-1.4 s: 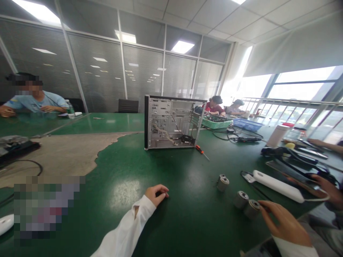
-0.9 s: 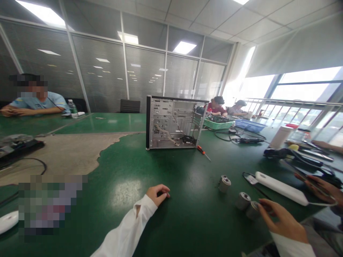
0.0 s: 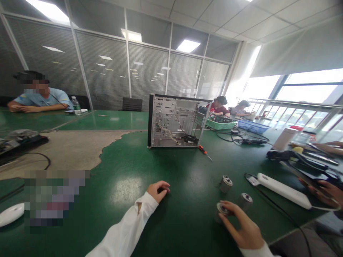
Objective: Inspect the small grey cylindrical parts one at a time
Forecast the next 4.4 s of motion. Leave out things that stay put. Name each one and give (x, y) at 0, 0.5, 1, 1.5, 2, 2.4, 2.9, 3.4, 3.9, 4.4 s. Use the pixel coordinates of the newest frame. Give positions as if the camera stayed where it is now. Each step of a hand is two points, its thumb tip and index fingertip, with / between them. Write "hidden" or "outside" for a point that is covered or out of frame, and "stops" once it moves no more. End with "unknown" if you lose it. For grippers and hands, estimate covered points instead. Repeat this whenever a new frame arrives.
small grey metal cylinder: (221, 212) (153, 176) (152, 175) (153, 171) (154, 174) (153, 176) (156, 175) (159, 174) (161, 176) (164, 173)
left hand: (165, 191)/(169, 186) (146, 177)/(144, 168) (153, 178)/(154, 171) (153, 171)/(147, 167) (151, 170)/(149, 171) (152, 170)/(154, 172) (156, 174)/(150, 169) (158, 178)/(160, 171) (160, 179)/(163, 172) (158, 180)/(156, 167)
right hand: (225, 217)/(224, 206) (157, 182)/(158, 165) (164, 181)/(164, 167) (165, 182)/(163, 169) (162, 184)/(161, 171) (163, 179)/(162, 169) (164, 176)/(163, 170) (164, 173)/(162, 171) (165, 175)/(163, 171) (170, 168)/(162, 173)

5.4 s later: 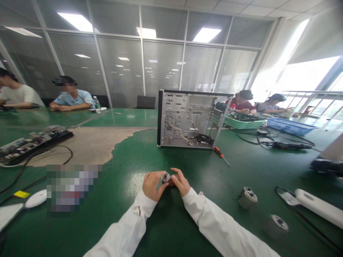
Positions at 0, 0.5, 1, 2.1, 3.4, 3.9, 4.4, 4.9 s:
small grey metal cylinder: (166, 178) (149, 172) (153, 171) (155, 176) stops
left hand: (167, 184)/(166, 174) (147, 167)/(150, 169) (157, 175)/(154, 166) (159, 181)/(156, 169) (158, 184)/(155, 170) stops
right hand: (172, 177)/(171, 170) (174, 174)/(173, 170) (172, 176)/(172, 171) (159, 170)/(158, 168) (178, 176)/(173, 175) (179, 177)/(172, 178) (175, 176)/(172, 177) (174, 177)/(171, 177)

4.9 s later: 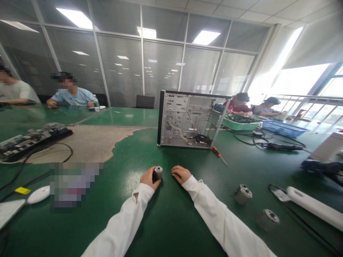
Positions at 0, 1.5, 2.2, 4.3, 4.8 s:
small grey metal cylinder: (158, 173) (189, 197) hidden hidden hidden
left hand: (158, 181)/(156, 168) (164, 188)/(172, 184) (166, 187)/(172, 183) (164, 192)/(171, 187) (164, 192)/(172, 187)
right hand: (174, 174)/(171, 175) (188, 205)/(187, 184) (234, 206)/(235, 192) unknown

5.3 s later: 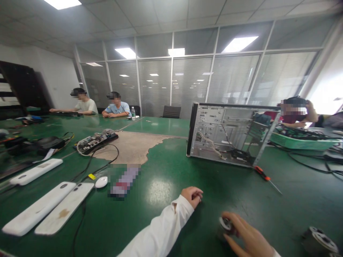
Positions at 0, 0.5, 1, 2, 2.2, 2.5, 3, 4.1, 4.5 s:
small grey metal cylinder: (226, 228) (188, 188) (190, 185) (193, 185) (198, 189) (201, 186) (201, 188) (195, 185) (198, 188)
left hand: (197, 199)/(203, 194) (185, 184)/(184, 174) (191, 186)/(186, 177) (188, 179)/(186, 181) (193, 183)/(189, 185) (195, 185)/(193, 186) (198, 187)/(198, 189) (198, 188)/(191, 179) (198, 194)/(198, 180)
right hand: (224, 230)/(215, 213) (201, 195)/(201, 183) (202, 196)/(200, 184) (202, 199)/(201, 181) (202, 197)/(201, 181) (204, 190)/(207, 178) (202, 194)/(204, 180) (207, 189)/(204, 181) (203, 193)/(202, 181)

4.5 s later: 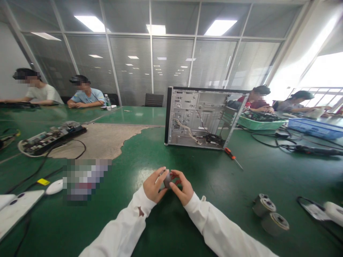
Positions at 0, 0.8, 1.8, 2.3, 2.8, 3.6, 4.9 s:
small grey metal cylinder: (168, 179) (165, 179) (164, 179) (164, 177) (155, 173) (155, 173) (301, 240)
left hand: (167, 186)/(168, 172) (165, 186)/(163, 169) (165, 186)/(164, 175) (163, 183)/(162, 173) (151, 180)/(152, 168) (149, 181)/(152, 170) (168, 194)/(173, 195)
right hand: (173, 184)/(172, 171) (172, 185)/(170, 174) (168, 178)/(164, 173) (175, 170)/(173, 169) (186, 178)/(178, 169) (185, 178)/(177, 171) outside/(321, 242)

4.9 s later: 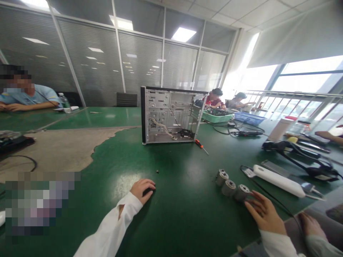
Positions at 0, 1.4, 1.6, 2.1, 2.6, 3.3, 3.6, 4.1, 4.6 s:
small grey metal cylinder: (229, 188) (229, 188) (229, 188) (229, 188) (227, 188) (189, 190) (147, 177) (148, 176) (150, 177)
left hand: (151, 191)/(155, 190) (150, 195)/(154, 192) (150, 196)/(154, 192) (150, 196)/(154, 192) (150, 195)/(154, 192) (149, 195)/(154, 185) (147, 190)/(145, 171) (147, 185)/(148, 170) (151, 183)/(147, 172)
right hand: (247, 202)/(251, 191) (240, 188)/(239, 184) (241, 189)/(240, 185) (243, 190)/(242, 188) (231, 193)/(231, 183) (190, 195)/(189, 185) (148, 185)/(146, 171) (152, 183)/(146, 171) (152, 184)/(149, 169)

